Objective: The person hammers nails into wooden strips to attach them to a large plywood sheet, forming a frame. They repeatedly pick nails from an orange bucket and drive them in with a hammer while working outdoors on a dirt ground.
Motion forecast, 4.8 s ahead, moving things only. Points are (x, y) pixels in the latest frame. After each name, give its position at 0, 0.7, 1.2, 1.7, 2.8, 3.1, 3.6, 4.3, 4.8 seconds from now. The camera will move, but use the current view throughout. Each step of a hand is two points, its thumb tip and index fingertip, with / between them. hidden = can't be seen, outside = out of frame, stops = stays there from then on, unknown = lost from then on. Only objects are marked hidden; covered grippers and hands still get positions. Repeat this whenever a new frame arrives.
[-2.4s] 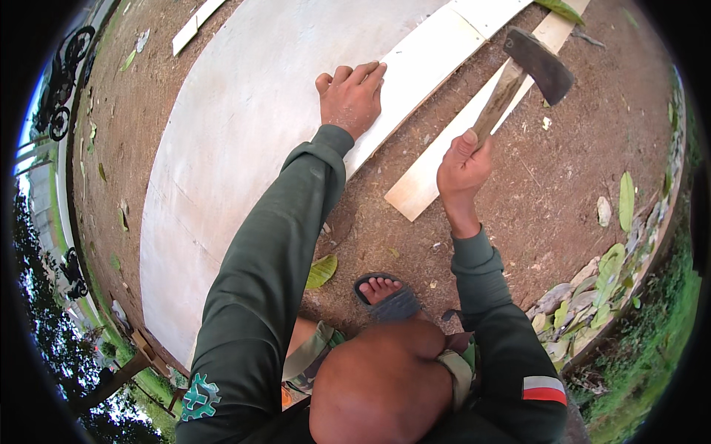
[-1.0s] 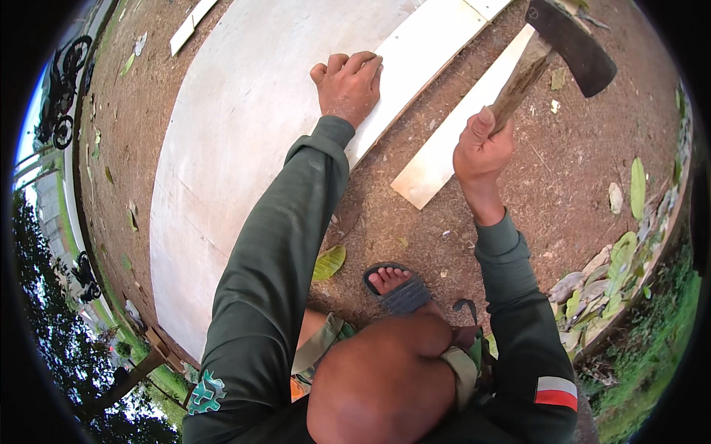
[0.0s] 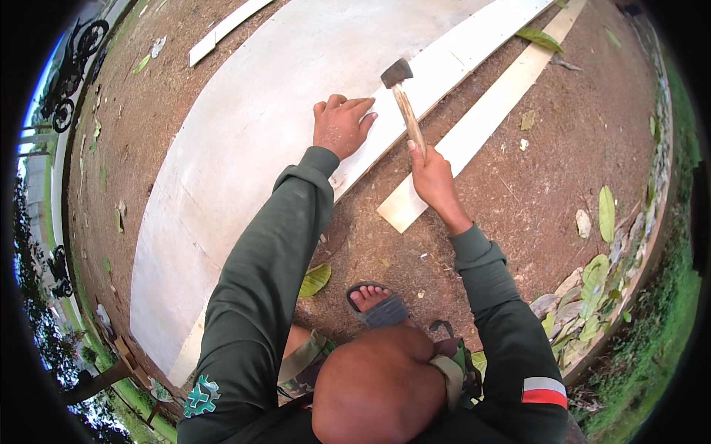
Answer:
hatchet with wooden handle: (404, 107) (403, 214) (357, 214) (372, 222) (458, 90) (460, 100) (461, 105) (493, 66) (498, 69)
orange bucket of nails: hidden (255, 372) (266, 372) (271, 374) hidden hidden hidden hidden hidden
small steel nail: hidden hidden hidden hidden (426, 52) (438, 41) (440, 38) (447, 44) (448, 46)
left hand: (370, 117)/(372, 101) (250, 404)/(247, 404) (275, 380)/(273, 380) (275, 384)/(271, 385) (421, 47)/(416, 40) (435, 40)/(433, 33) (436, 41)/(432, 38) (441, 47)/(440, 41) (441, 46)/(442, 43)
right hand: (416, 145)/(421, 163) (399, 247)/(407, 242) (369, 239)/(384, 245) (380, 263)/(394, 262) (458, 124)/(461, 135) (457, 133)/(457, 144) (458, 135)/(458, 147) (480, 94)/(477, 109) (470, 98)/(469, 117)

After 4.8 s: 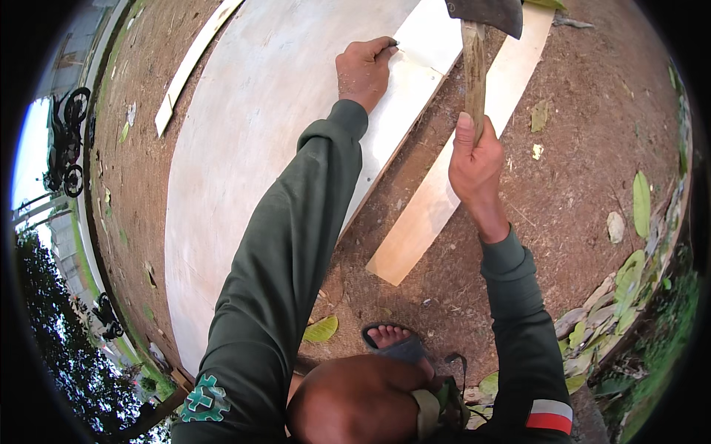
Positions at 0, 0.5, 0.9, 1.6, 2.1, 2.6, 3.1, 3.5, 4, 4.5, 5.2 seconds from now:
hatchet with wooden handle: (475, 61) (534, 56) (513, 69) (420, 82) (494, 77) (585, 79) (451, 76) (433, 137) (425, 91) (430, 69) (430, 63)
left hand: (391, 47)/(392, 42) (378, 87)/(372, 66) (364, 112)/(359, 90) (364, 112)/(360, 89) (364, 113)/(362, 90) (361, 117)/(360, 92) (359, 116)/(359, 92) (335, 112)/(330, 89) (330, 114)/(315, 89) (333, 113)/(316, 87) (340, 113)/(323, 87)
right hand: (443, 117)/(450, 138) (498, 117)/(487, 134) (459, 116)/(453, 132) (439, 115)/(441, 132) (449, 122)/(450, 144) (464, 114)/(460, 134) (452, 132)/(458, 144) (479, 131)/(482, 110) (479, 104)/(478, 80) (481, 93)/(480, 70) (462, 117)/(469, 103)

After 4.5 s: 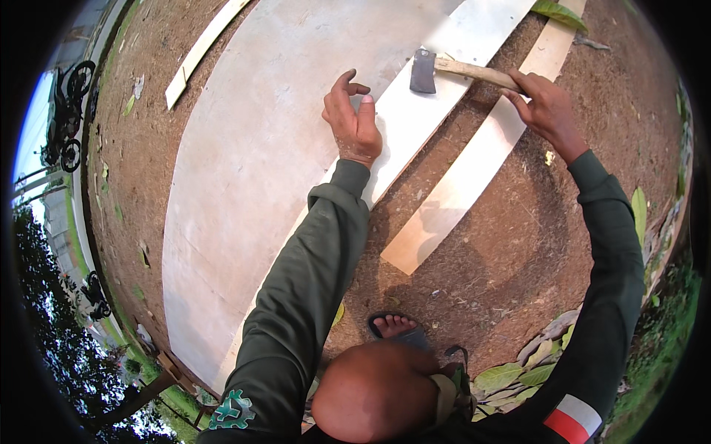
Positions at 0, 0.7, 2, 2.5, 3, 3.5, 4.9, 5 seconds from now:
hatchet with wooden handle: (462, 70) (468, 65) (451, 89) (508, 85) (532, 67) (468, 66) (280, 404) (277, 409)
left hand: (370, 99)/(354, 72) (375, 99)/(359, 72) (380, 107)/(367, 83) (379, 108)/(370, 88) (378, 109)/(370, 88) (374, 155)/(360, 122) (281, 403)/(286, 396) (277, 411)/(280, 407)
right hand: (506, 100)/(508, 78) (493, 119)/(498, 107) (463, 132)/(466, 144) (468, 130)/(470, 142) (486, 119)/(484, 130) (478, 114)/(478, 133) (294, 348)/(295, 337) (311, 315)/(315, 304)

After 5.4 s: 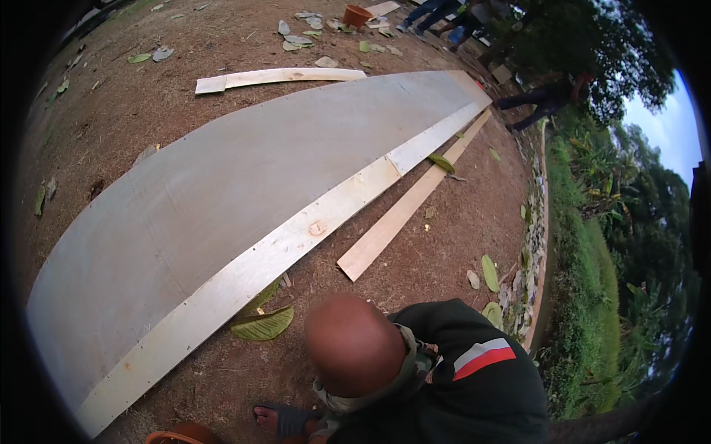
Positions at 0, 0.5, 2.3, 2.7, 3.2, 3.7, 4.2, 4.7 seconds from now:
hatchet with wooden handle: hidden hidden (340, 260) (547, 284) (655, 227) (636, 205) hidden hidden
orange bucket of nails: (183, 437) (183, 437) outside outside (534, 315) (600, 216) (575, 303) (576, 227)
left hand: (193, 416)/(197, 405) outside outside unknown
right hand: (343, 357)/(340, 348) (359, 374)/(354, 363) (374, 299)/(378, 292) (560, 320)/(560, 325) (673, 263)/(664, 262) (639, 213)/(639, 215) (598, 278)/(596, 279) (588, 215)/(586, 216)

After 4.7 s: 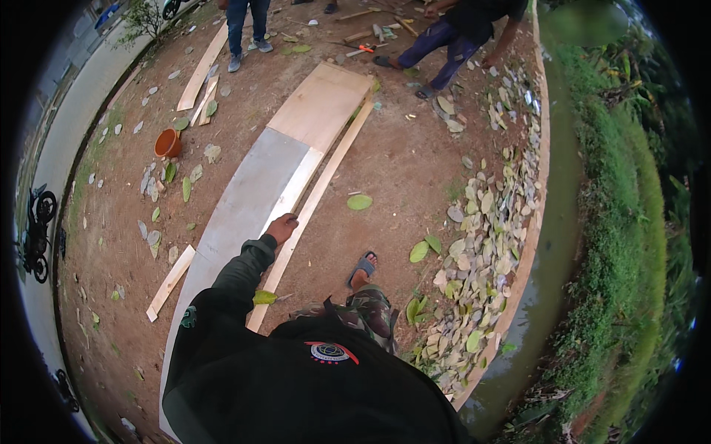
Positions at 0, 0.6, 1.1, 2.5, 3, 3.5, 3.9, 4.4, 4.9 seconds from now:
hatchet with wooden handle: hidden (487, 193) (460, 89) (406, 100) (422, 92) (426, 90) (433, 88) (383, 84) (372, 85)
orange bucket of nails: (418, 334) (472, 204) (458, 103) (398, 86) (395, 93) (399, 94) (407, 93) stops
long steel nail: hidden hidden hidden hidden hidden hidden (353, 86) (308, 71) (299, 65)
left hand: (297, 223)/(295, 218) (330, 201)/(328, 202) (349, 111)/(348, 117) (395, 82)/(395, 82) (392, 97)/(394, 96) (402, 82)/(401, 82) (357, 87)/(353, 89) (313, 72)/(307, 71) (303, 67)/(300, 67)
right hand: (407, 350)/(405, 349) (479, 211)/(478, 213) (466, 103)/(467, 105) (404, 103)/(405, 104) (410, 93)/(413, 97) (414, 94)/(418, 96) (425, 92)/(427, 96) (380, 89)/(381, 91) (363, 89)/(364, 92)

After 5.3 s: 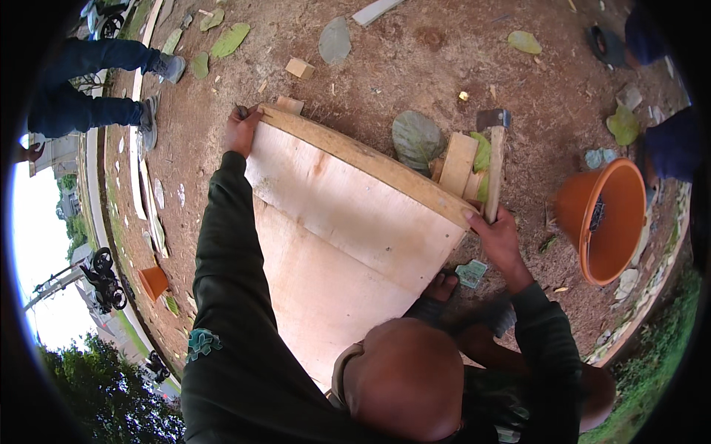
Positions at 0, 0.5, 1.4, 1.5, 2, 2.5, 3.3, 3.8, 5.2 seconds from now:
hatchet with wooden handle: (494, 164) (492, 186) (491, 188) (492, 187) (491, 187) (490, 187) (499, 185) (531, 184) (549, 153)
long steel nail: (241, 111) (285, 106) (423, 111) (457, 143) (469, 172) (466, 180) (470, 184) stops
short thick wooden batten: (367, 160) (372, 165) (377, 170) (377, 169) (375, 169) stops
left hand: (259, 109)/(248, 115) (249, 106)/(245, 108) (420, 120)/(428, 120) (459, 151)/(458, 147) (469, 177)/(466, 176) (470, 186)/(466, 182) (471, 192)/(459, 192) (468, 190)/(456, 191) (468, 197)/(460, 194)
right hand: (468, 213)/(470, 206) (459, 218)/(462, 215) (454, 221)/(457, 218) (454, 222)/(456, 217) (453, 222)/(456, 217) (452, 223)/(456, 217) (478, 210)/(471, 216) (546, 228)/(543, 243) (568, 195)/(566, 205)

